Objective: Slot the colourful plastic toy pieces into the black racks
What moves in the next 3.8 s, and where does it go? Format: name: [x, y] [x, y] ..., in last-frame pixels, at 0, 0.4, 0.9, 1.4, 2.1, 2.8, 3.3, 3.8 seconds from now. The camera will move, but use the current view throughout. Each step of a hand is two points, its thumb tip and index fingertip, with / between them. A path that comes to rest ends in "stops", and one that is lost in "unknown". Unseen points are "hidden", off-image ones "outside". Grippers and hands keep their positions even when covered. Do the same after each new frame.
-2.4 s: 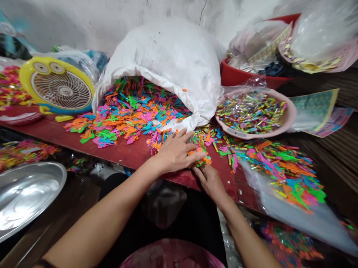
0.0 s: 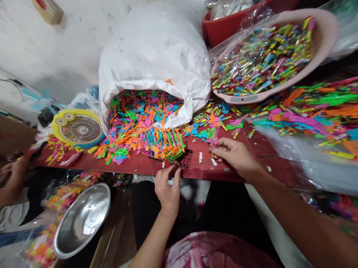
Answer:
black rack of colourful toy pieces: [167, 147] [166, 146] [158, 149] [153, 154] [154, 153] [146, 152] [149, 158] [147, 159]
pink and green plastic toy piece: [213, 136] [206, 141] [207, 137] [197, 143] [189, 147] [175, 148] [178, 149] [173, 152]
left hand: [178, 171]/[176, 168] [180, 162]/[178, 163] [167, 167]/[164, 171] [161, 169]/[160, 173] [165, 170]/[150, 165] [147, 155]/[138, 140] [158, 153]/[158, 139] [155, 152]/[157, 140]
right hand: [210, 149]/[214, 150] [205, 153]/[207, 155] [209, 146]/[212, 150] [200, 152]/[203, 154] [194, 156]/[194, 156] [177, 156]/[179, 153] [172, 154]/[175, 147] [169, 156]/[169, 153]

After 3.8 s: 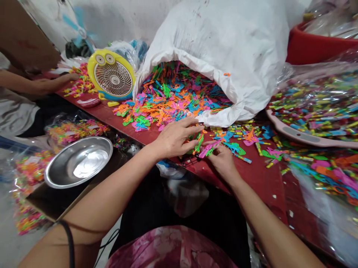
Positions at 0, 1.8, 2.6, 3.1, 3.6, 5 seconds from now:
black rack of colourful toy pieces: [183, 144] [181, 142] [185, 140] [188, 137] [187, 138] [184, 140]
left hand: [198, 142]/[204, 130] [202, 141]/[206, 130] [205, 151]/[207, 130] [205, 152]/[208, 130] [203, 146]/[209, 131] [179, 166]/[176, 158]
right hand: [202, 151]/[202, 148] [200, 153]/[198, 157] [199, 153]/[198, 153] [197, 153]/[196, 155] [209, 159]/[207, 151] [330, 193]/[331, 184]

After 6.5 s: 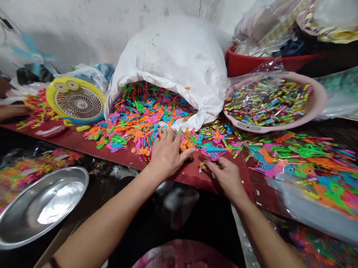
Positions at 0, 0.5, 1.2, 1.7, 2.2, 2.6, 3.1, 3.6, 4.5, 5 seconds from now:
blue and pink plastic toy piece: [213, 152] [200, 151] [197, 149] hidden hidden hidden hidden hidden hidden hidden
left hand: [194, 148]/[179, 132] [188, 141]/[186, 141] [187, 140]/[187, 143] [197, 153]/[195, 137] [197, 145]/[195, 144] [197, 145]/[195, 143] [181, 150]/[189, 148] [200, 139]/[190, 126] [187, 148]/[187, 146] [176, 165]/[165, 148]
right hand: [206, 161]/[208, 164] [192, 158]/[193, 161] [191, 156]/[190, 156] [189, 156]/[188, 158] [188, 156]/[187, 158] [188, 157]/[188, 156] [238, 160]/[231, 159] [241, 152]/[243, 154] [208, 150]/[209, 149] [198, 164]/[186, 158]

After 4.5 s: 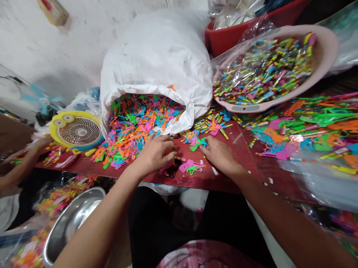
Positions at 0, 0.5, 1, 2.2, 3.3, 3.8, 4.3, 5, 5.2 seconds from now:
black rack of colourful toy pieces: [157, 155] [149, 154] [151, 153] [161, 148] [165, 141] [165, 140] [166, 141] [166, 139] [168, 139]
green plastic toy gun: hidden hidden hidden hidden hidden hidden hidden [183, 145] [201, 128]
left hand: [176, 152]/[177, 150] [168, 173]/[146, 161] [167, 170]/[148, 162] [177, 178]/[173, 168] [172, 142]/[180, 135] [173, 142]/[181, 135] [172, 142]/[180, 133] [171, 140]/[177, 144] [171, 142]/[178, 141]
right hand: [203, 147]/[205, 145] [195, 165]/[181, 161] [205, 173]/[199, 172] [202, 157]/[197, 152] [181, 155]/[184, 155] [182, 155]/[184, 153] unknown

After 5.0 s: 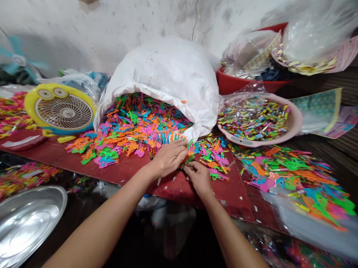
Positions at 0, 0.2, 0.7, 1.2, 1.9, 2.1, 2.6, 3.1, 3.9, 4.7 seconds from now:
black rack of colourful toy pieces: [172, 149] [175, 149] [176, 154] [178, 154] [174, 158] [173, 158] [173, 157] [175, 157] [176, 156] [170, 150]
green plastic toy gun: [190, 159] [213, 148] hidden hidden hidden hidden hidden hidden hidden hidden
left hand: [187, 152]/[188, 157] [187, 154]/[190, 154] [179, 159]/[185, 161] [187, 158]/[186, 158] [181, 159]/[181, 157] [181, 158]/[182, 157] [186, 156]/[188, 154] [184, 154]/[186, 154] [185, 155]/[187, 154] [187, 155]/[186, 160]
right hand: [184, 166]/[184, 169] [202, 157]/[201, 160] [219, 161]/[218, 162] [193, 157]/[185, 149] [185, 159]/[180, 151] [189, 159]/[186, 156] [176, 174]/[175, 177] [180, 171]/[178, 171] [183, 170]/[182, 170] [183, 167]/[183, 169]

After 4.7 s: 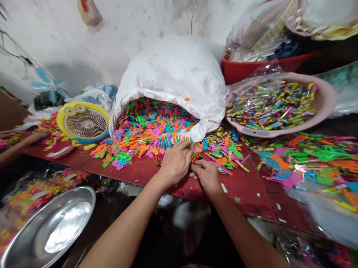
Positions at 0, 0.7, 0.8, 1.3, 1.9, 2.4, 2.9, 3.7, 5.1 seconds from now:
black rack of colourful toy pieces: [177, 149] [180, 150] [181, 149] [177, 149] [178, 151] [173, 157] [172, 158] [163, 158] [161, 162]
left hand: [192, 152]/[193, 157] [196, 155]/[196, 150] [197, 162]/[195, 147] [191, 159]/[192, 151] [191, 164]/[188, 144] [178, 175]/[156, 164] [172, 173]/[165, 160] [169, 178]/[164, 163] [153, 187]/[154, 179]
right hand: [190, 165]/[191, 166] [226, 146]/[229, 155] [230, 150]/[235, 159] [187, 168]/[186, 170] [190, 171]/[186, 169] [180, 182]/[177, 182] [191, 177]/[186, 175] [171, 173]/[172, 173] [170, 175]/[173, 175]

